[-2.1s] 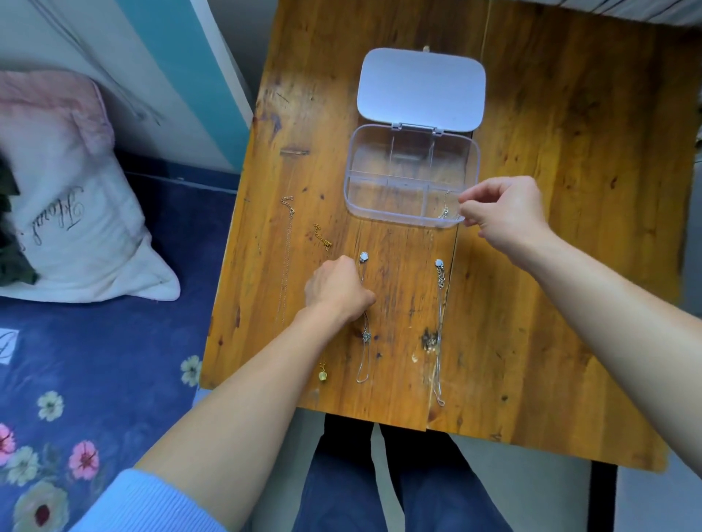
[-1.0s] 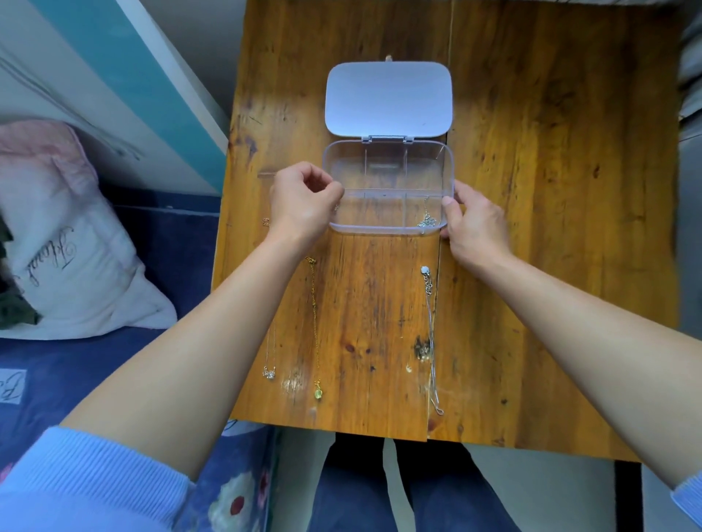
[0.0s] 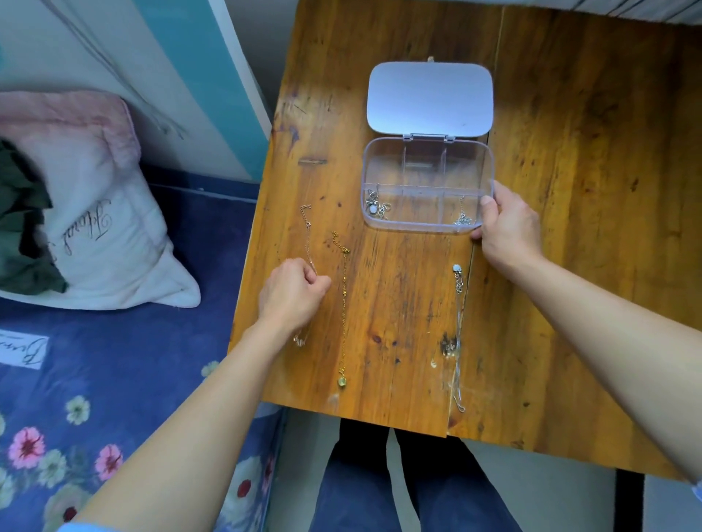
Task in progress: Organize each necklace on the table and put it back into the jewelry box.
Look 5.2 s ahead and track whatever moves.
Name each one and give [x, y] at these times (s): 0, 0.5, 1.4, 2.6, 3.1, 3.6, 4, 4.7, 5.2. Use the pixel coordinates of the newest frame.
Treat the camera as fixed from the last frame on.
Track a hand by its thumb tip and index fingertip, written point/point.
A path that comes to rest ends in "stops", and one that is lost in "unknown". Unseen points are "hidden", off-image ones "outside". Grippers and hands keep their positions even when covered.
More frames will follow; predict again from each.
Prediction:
thin rose-gold necklace: [309, 274] [353, 161] [404, 153] [376, 173] stops
long silver necklace with white charm: [458, 335] [458, 335] [458, 335] [458, 335] [457, 334] [454, 280] [481, 166] [436, 167] [422, 185]
left hand: [321, 277]/[315, 288] [327, 146]/[343, 149] [385, 131]/[384, 138] [372, 210]/[358, 194] [364, 210]/[357, 208] [365, 208]/[359, 208] [365, 210]/[359, 211] stops
right hand: [491, 194]/[479, 193] [489, 194]/[479, 197] [488, 196]/[485, 179] [488, 194]/[481, 182] [457, 322]/[463, 330] [482, 245]/[478, 259] [511, 79]/[525, 95] [450, 110]/[438, 102] [430, 168]/[417, 165]

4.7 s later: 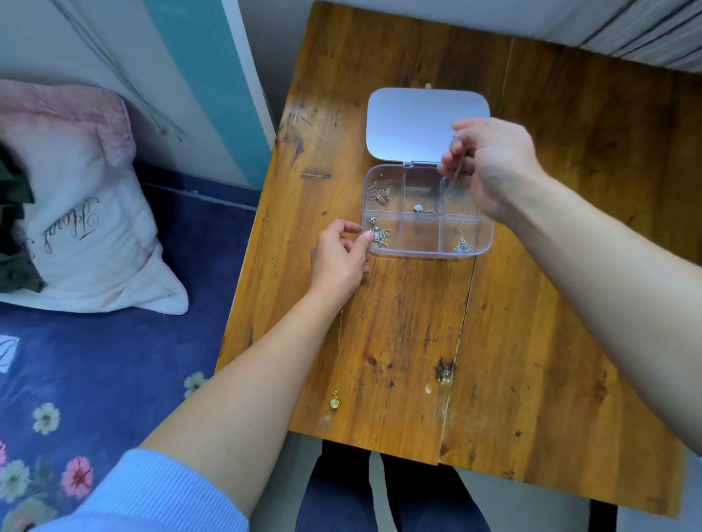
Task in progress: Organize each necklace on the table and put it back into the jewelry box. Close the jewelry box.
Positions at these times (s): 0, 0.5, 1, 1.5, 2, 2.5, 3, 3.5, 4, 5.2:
clear jewelry box with white lid: [428, 211] [425, 211] [427, 207] [427, 207] [427, 207] [427, 207] [427, 207] [427, 207] [422, 215] [419, 222]
long silver necklace with white charm: [443, 192] [426, 207] [426, 204] [426, 204] [426, 204] [426, 204] [426, 204] [426, 204] [426, 204] hidden
gold pendant necklace: [340, 331] [340, 331] [340, 331] [338, 326] [335, 336] [508, 329] [638, 369] [646, 324] stops
left hand: [368, 231]/[361, 231] [371, 231]/[362, 233] [347, 238]/[326, 239] [339, 267]/[331, 271] [335, 263]/[325, 272] [477, 277]/[487, 265] [655, 297]/[658, 302] [632, 271]/[627, 262] [377, 203]/[367, 177] [357, 196]/[368, 192]
right hand: [461, 138]/[450, 129] [436, 192]/[422, 188] [369, 346]/[373, 337] [332, 400]/[340, 397] [340, 393]/[350, 401] [539, 397]/[544, 399] [639, 435]/[646, 442] [642, 386]/[651, 388] [509, 169]/[513, 171] [483, 238]/[486, 205]

